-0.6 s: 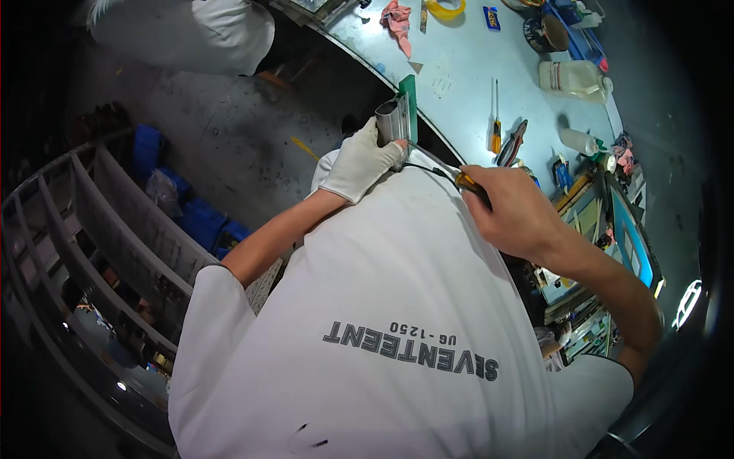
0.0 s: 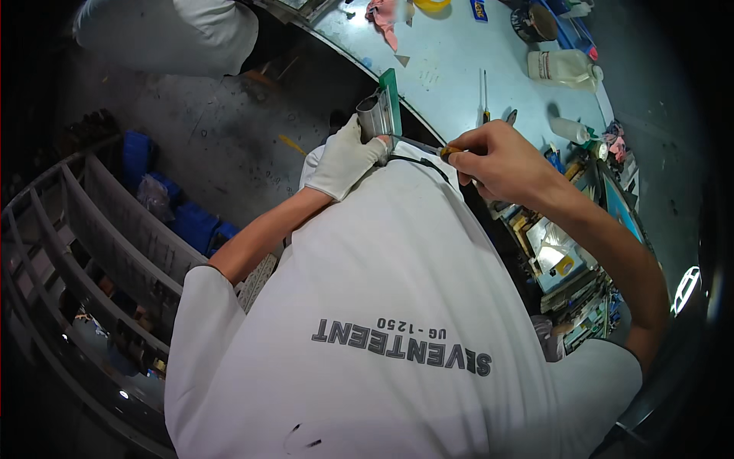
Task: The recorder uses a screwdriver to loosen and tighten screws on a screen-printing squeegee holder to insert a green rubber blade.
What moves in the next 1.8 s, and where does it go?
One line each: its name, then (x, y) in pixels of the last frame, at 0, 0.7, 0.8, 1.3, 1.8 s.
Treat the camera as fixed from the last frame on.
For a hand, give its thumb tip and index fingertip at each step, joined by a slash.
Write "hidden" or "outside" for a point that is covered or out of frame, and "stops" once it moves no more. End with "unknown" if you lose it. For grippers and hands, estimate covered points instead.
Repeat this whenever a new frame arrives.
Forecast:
screwdriver with black and yellow handle: (444, 151) (467, 168) (465, 169) (459, 164) (457, 164)
left hand: (385, 138)/(377, 123) (378, 132)/(378, 123) (380, 134)/(380, 127) (382, 150)/(383, 146) (380, 150)/(381, 149)
right hand: (458, 158)/(456, 168) (489, 190)/(475, 162) (488, 190)/(474, 162) (481, 178)/(472, 164) (479, 171)/(467, 164)

